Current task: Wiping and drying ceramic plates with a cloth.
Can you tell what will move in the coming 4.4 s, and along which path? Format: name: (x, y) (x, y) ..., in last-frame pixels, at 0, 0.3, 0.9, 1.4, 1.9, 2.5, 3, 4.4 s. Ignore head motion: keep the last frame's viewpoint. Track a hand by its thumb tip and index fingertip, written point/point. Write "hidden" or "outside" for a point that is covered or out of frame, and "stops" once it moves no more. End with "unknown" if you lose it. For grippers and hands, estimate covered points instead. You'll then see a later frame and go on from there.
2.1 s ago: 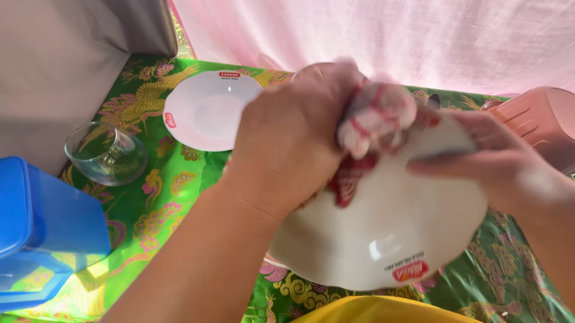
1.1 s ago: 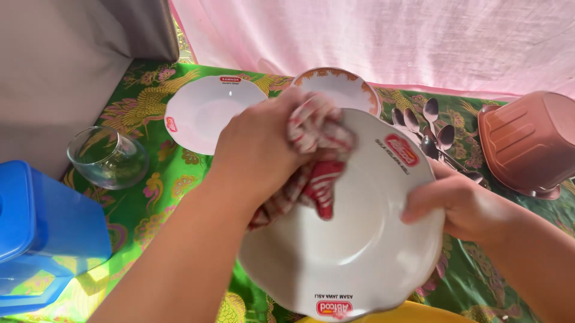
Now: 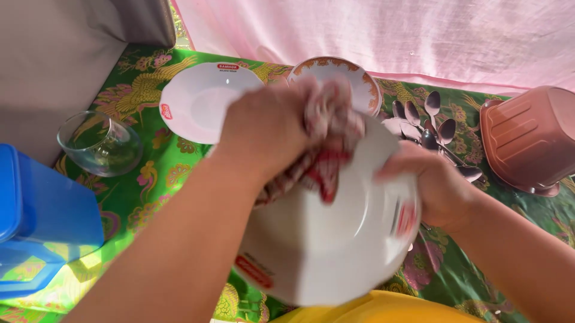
white ceramic plate with red logos: (319, 205) (323, 174) (336, 199) (321, 190) (344, 205) (336, 199) (344, 169) (343, 189)
red and white checked cloth: (319, 139) (271, 150) (305, 152) (321, 126) (336, 156) (323, 144) (316, 122) (357, 120)
left hand: (322, 111)/(303, 113) (265, 100)/(263, 112) (308, 130)/(306, 113) (330, 116)/(351, 95) (336, 136)/(321, 115) (329, 137)/(338, 108) (309, 98)/(319, 94) (375, 130)/(379, 75)
right hand: (385, 175)/(348, 157) (398, 195)/(366, 153) (399, 174)/(359, 131) (400, 218)/(364, 177) (415, 198)/(383, 170) (413, 185)/(387, 169) (424, 148)/(382, 127) (418, 204)/(382, 164)

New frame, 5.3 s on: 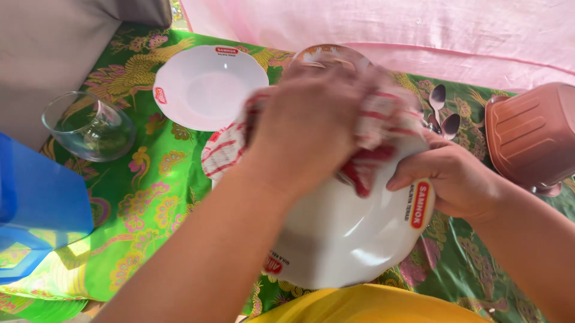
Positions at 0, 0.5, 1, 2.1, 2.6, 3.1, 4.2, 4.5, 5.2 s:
white ceramic plate with red logos: (332, 190) (349, 167) (340, 178) (375, 153) (335, 150) (370, 164) (377, 189) (347, 123) (363, 172)
red and white checked cloth: (364, 135) (333, 104) (374, 124) (305, 121) (264, 144) (283, 136) (361, 146) (271, 137) (328, 119)
left hand: (368, 117)/(367, 85) (334, 62)/(321, 70) (369, 109)/(379, 93) (311, 88)/(324, 48) (273, 87)/(264, 84) (309, 112)/(302, 96) (361, 108)/(370, 106) (278, 73)/(257, 58) (320, 89)/(328, 93)
right hand: (403, 180)/(378, 160) (424, 132)/(379, 109) (407, 182)/(378, 154) (463, 131)/(428, 99) (424, 164)/(389, 133) (449, 139)/(417, 114) (442, 112)/(405, 109) (449, 171)/(409, 132) (449, 115)/(408, 110)

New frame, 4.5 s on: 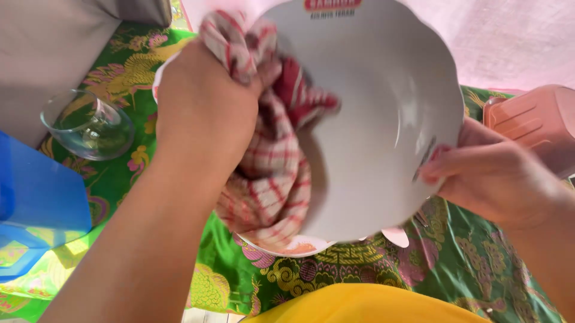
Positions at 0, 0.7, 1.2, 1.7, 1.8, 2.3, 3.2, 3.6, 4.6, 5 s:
white ceramic plate with red logos: (346, 121) (362, 170) (348, 182) (362, 137) (371, 136) (376, 132) (370, 162) (352, 165) (360, 174) (339, 150)
red and white checked cloth: (270, 135) (327, 117) (382, 115) (291, 110) (302, 144) (304, 166) (320, 128) (374, 105) (361, 112) (331, 86)
left hand: (277, 70)/(256, 54) (319, 86)/(328, 90) (411, 106)/(451, 33) (383, 161)/(407, 116) (329, 160)/(342, 101) (356, 199)/(366, 153) (450, 165)/(447, 110) (428, 105)/(425, 89) (386, 76)/(393, 56) (340, 62)/(341, 80)
right hand: (447, 169)/(408, 130) (449, 113)/(407, 109) (431, 193)/(400, 135) (448, 143)/(422, 125) (443, 138)/(412, 119) (483, 93)/(438, 97) (420, 168)/(418, 129) (454, 88)/(410, 112) (466, 90)/(421, 144) (447, 94)/(403, 119)

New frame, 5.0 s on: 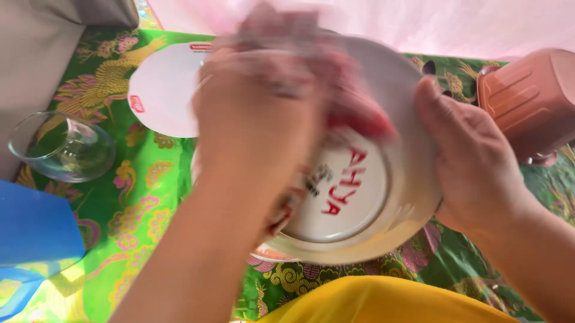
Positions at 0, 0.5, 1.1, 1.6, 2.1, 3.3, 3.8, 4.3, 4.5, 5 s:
white ceramic plate with red logos: (328, 154) (354, 184) (335, 174) (320, 188) (335, 183) (320, 172) (317, 184) (325, 193) (311, 171) (320, 184)
red and white checked cloth: (310, 90) (317, 116) (344, 121) (351, 117) (316, 112) (248, 142) (355, 108) (304, 128) (223, 127) (342, 117)
left hand: (316, 63)/(320, 81) (349, 96)/(328, 64) (365, 113)/(343, 101) (348, 103)/(347, 75) (341, 86)/(311, 82) (258, 90)/(260, 83) (387, 93)/(379, 80) (336, 119)/(302, 99) (244, 82)/(246, 70) (352, 110)/(358, 72)
right hand: (439, 86)/(393, 114) (446, 81)/(406, 137) (423, 103)/(386, 142) (388, 104)/(359, 144) (407, 78)/(375, 120) (416, 86)/(369, 100) (390, 125)/(363, 128) (393, 107)/(358, 121) (419, 93)/(378, 113) (403, 117)/(372, 121)

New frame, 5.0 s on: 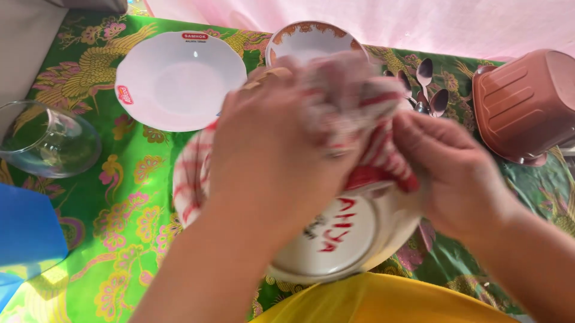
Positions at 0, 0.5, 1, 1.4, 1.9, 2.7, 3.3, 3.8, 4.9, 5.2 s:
white ceramic plate with red logos: (319, 193) (331, 187) (317, 185) (350, 185) (331, 164) (316, 173) (322, 184) (323, 190) (312, 170) (304, 170)
red and white checked cloth: (346, 126) (308, 125) (341, 106) (329, 149) (254, 143) (274, 107) (341, 128) (301, 122) (244, 135) (272, 105)
left hand: (357, 119)/(364, 78) (341, 110)/(315, 100) (345, 93)/(358, 73) (360, 135)/(348, 102) (253, 91)/(239, 98) (299, 57)/(294, 50) (377, 134)/(374, 74) (334, 103)/(323, 84) (270, 67)/(258, 82) (287, 71)/(281, 88)
right hand: (407, 125)/(374, 128) (408, 104)/(376, 113) (409, 117)/(376, 119) (433, 102)/(397, 107) (427, 96)/(386, 107) (425, 59)/(379, 86) (419, 113)/(387, 105) (407, 102)/(371, 95) (395, 94)/(360, 107) (382, 119)/(346, 117)

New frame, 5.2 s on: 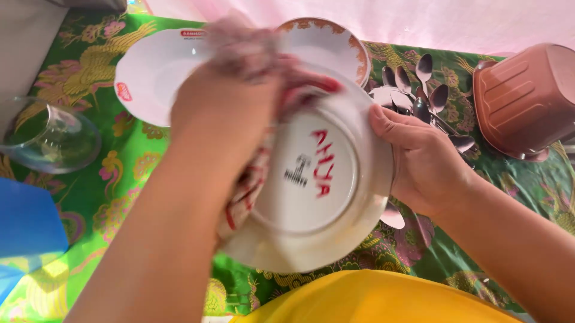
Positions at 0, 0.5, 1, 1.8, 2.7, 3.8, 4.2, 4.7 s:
white ceramic plate with red logos: (298, 169) (332, 186) (306, 164) (321, 188) (327, 196) (335, 187) (319, 158) (351, 173)
red and white checked cloth: (265, 103) (312, 123) (231, 160) (283, 125) (300, 151) (309, 117) (247, 145) (287, 139)
left hand: (279, 69)/(275, 86) (341, 104)/(324, 77) (218, 93)/(208, 106) (314, 102)/(290, 76) (337, 132)/(322, 115) (344, 91)/(325, 77) (253, 72)/(257, 78) (320, 115)/(304, 93)
right hand: (376, 117)/(340, 115) (407, 88)/(371, 92) (388, 110)/(349, 116) (380, 104)/(356, 115) (383, 103)/(357, 104) (391, 79)/(357, 98) (409, 86)/(365, 103) (425, 73)/(393, 101)

